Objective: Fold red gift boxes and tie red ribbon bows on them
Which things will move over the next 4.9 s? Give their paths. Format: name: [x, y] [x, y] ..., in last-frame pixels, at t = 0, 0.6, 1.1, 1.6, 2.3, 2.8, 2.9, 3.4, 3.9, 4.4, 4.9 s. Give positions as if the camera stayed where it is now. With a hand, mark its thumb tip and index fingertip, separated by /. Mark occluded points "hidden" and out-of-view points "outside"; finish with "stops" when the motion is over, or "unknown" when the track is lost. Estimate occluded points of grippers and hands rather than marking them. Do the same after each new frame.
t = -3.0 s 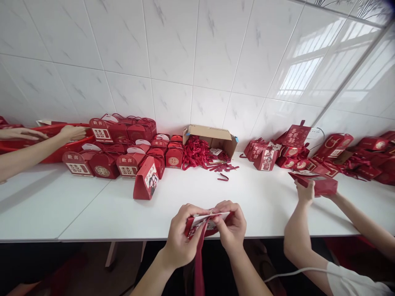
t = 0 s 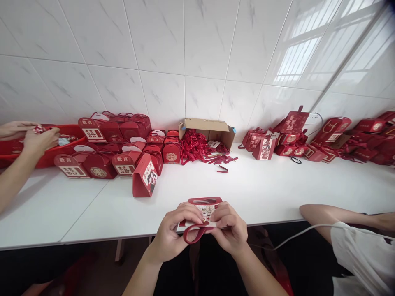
red triangular gift box with white printed panel: [203, 212] [197, 210] [199, 213] [199, 219] [197, 237] [197, 245] [196, 242] [232, 198] [229, 195] [266, 159] [266, 159]
short red handle strap: [193, 236] [194, 233] [195, 230] [192, 233] [194, 215] [193, 218] [194, 220] [240, 182] [232, 180] hidden hidden
left hand: [200, 231]/[201, 227] [194, 223]/[202, 224] [195, 222]/[201, 222] [193, 227]/[197, 227] [195, 220]/[189, 212] [193, 222]/[184, 200] [189, 222]/[181, 200] [150, 215]/[150, 205] [153, 219]/[152, 208] stops
right hand: [210, 229]/[217, 228] [204, 226]/[202, 219] [210, 222]/[206, 220] [208, 223]/[204, 225] [206, 218]/[205, 220] [200, 225]/[199, 224] [201, 223]/[199, 224] [241, 189]/[242, 190] [228, 205]/[233, 195] [232, 195]/[239, 188] [220, 166]/[219, 160]

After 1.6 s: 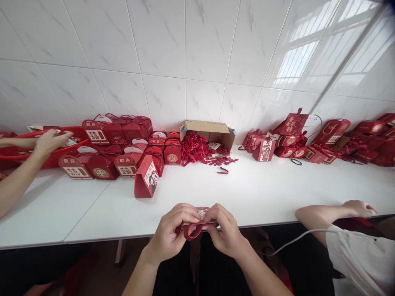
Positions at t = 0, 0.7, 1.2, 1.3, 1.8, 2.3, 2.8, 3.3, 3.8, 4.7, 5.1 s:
red triangular gift box with white printed panel: [200, 219] [198, 236] [197, 243] [197, 241] [232, 198] [229, 196] [266, 160] stops
short red handle strap: [193, 232] [195, 215] [194, 217] [195, 220] [240, 182] [232, 181] hidden hidden hidden hidden hidden
short red handle strap: [223, 171] [223, 171] [223, 171] [223, 171] [223, 171] [223, 171] [223, 171] [220, 168] [216, 170] [197, 221] [196, 229]
left hand: [194, 226]/[198, 226] [196, 220]/[190, 211] [194, 221]/[185, 200] [190, 222]/[182, 200] [152, 215]/[151, 205] [154, 219]/[154, 208] stops
right hand: [209, 223]/[205, 224] [207, 217]/[206, 219] [201, 224]/[200, 224] [201, 223]/[200, 223] [241, 190]/[242, 191] [228, 206]/[233, 196] [233, 196]/[239, 190] [220, 167]/[220, 161] [219, 168]/[216, 167] [197, 219]/[192, 208] [196, 224]/[194, 214]

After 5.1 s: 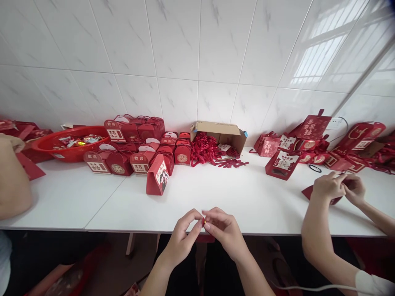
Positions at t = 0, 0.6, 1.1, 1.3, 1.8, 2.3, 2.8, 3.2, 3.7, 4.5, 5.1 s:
short red handle strap: [204, 230] [201, 239] [199, 233] [205, 240] [207, 234] [206, 220] [209, 218] [208, 217] [208, 217] hidden hidden
red triangular gift box with couple picture: [157, 175] [157, 175] [157, 175] [157, 175] [173, 190] [199, 216] [200, 216] [200, 218] [202, 219] [202, 227] [201, 227]
left hand: [202, 220]/[205, 227] [203, 237]/[203, 242] [196, 228]/[198, 230] [161, 195]/[151, 189] [161, 185]/[161, 180] [190, 209]/[193, 208] [191, 210]/[193, 209] [191, 211]/[193, 210] [193, 214]/[194, 210] [195, 216]/[198, 211] [194, 213]/[197, 212]
right hand: [205, 225]/[203, 214] [202, 246]/[203, 241] [199, 235]/[201, 234] [201, 236]/[203, 235] [207, 232]/[210, 231] [203, 211]/[203, 210] [206, 208]/[204, 210] [205, 207]/[208, 199] [204, 209]/[207, 209] [209, 212]/[204, 211] [209, 213]/[203, 219]

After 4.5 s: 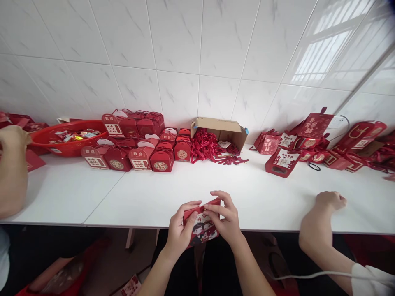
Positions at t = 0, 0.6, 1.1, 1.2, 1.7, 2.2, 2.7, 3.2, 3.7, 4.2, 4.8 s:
short red handle strap: hidden hidden hidden [208, 223] [204, 218] [199, 217] [192, 217] [200, 226] [200, 225] [201, 237] [200, 250]
red triangular gift box with couple picture: [202, 224] [201, 223] [202, 226] [203, 222] [207, 214] [211, 213] [198, 241] [204, 218] [205, 220] [205, 223] [203, 229]
left hand: [195, 213]/[198, 208] [194, 210]/[196, 209] [198, 218]/[199, 213] [202, 223]/[197, 207] [198, 215]/[188, 206] [197, 218]/[198, 220] [189, 213]/[179, 210] [199, 221]/[205, 219] [203, 223]/[208, 220] [197, 236]/[207, 229] [200, 244]/[205, 236]
right hand: [209, 209]/[204, 208] [209, 210]/[203, 215] [206, 214]/[208, 209] [208, 212]/[211, 212] [214, 209]/[217, 211] [219, 208]/[224, 211] [201, 246]/[204, 244] [210, 229]/[210, 230] [209, 230]/[212, 231] [213, 232]/[212, 234] [213, 241]/[212, 246]

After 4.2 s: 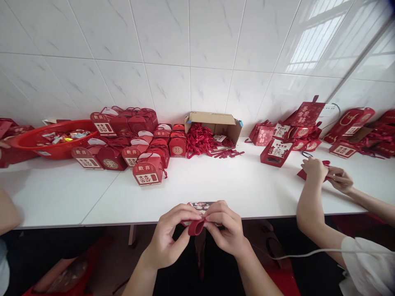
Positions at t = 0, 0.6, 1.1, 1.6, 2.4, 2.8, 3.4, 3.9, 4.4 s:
short red handle strap: [196, 228] [195, 239] [192, 241] [195, 233] [197, 226] [194, 224] [204, 185] hidden hidden
red triangular gift box with couple picture: [200, 214] [198, 220] [197, 222] [198, 224] [198, 223] [196, 224] [208, 211] [252, 138] [252, 138]
left hand: [192, 227]/[201, 220] [195, 234]/[200, 226] [195, 236]/[196, 232] [190, 226]/[196, 226] [191, 222]/[196, 222] [191, 221]/[194, 222] [174, 214]/[167, 198] [155, 205]/[146, 197] [159, 208]/[159, 202]
right hand: [207, 222]/[206, 224] [207, 230]/[206, 234] [205, 234]/[204, 238] [200, 231]/[196, 217] [206, 222]/[202, 224] [202, 220]/[200, 224] [214, 218]/[212, 200] [233, 176]/[240, 167] [190, 168]/[193, 157]

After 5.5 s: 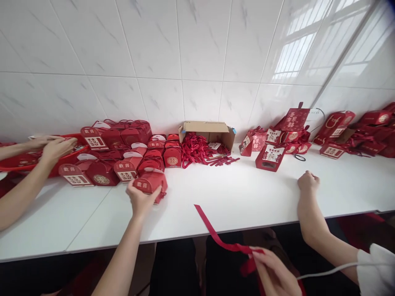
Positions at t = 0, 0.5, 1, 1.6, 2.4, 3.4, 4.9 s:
red round-topped gift box with cord handles: [150, 184] [193, 218] [194, 219] [194, 216] stops
long red satin ribbon: [231, 246] [243, 205] [231, 202] [230, 207] [232, 207] [221, 204] [197, 213]
left hand: [162, 188]/[136, 180] [199, 240]/[179, 204] [168, 208]/[185, 204] [173, 204]/[180, 202] [194, 213]/[185, 192] [194, 199]/[199, 199] [176, 210]/[172, 201]
right hand: [254, 254]/[252, 249] [242, 197]/[241, 183] [228, 193]/[229, 185] [225, 189]/[223, 192] [231, 197]/[228, 200] [222, 203]/[218, 206] [196, 206]/[197, 218]

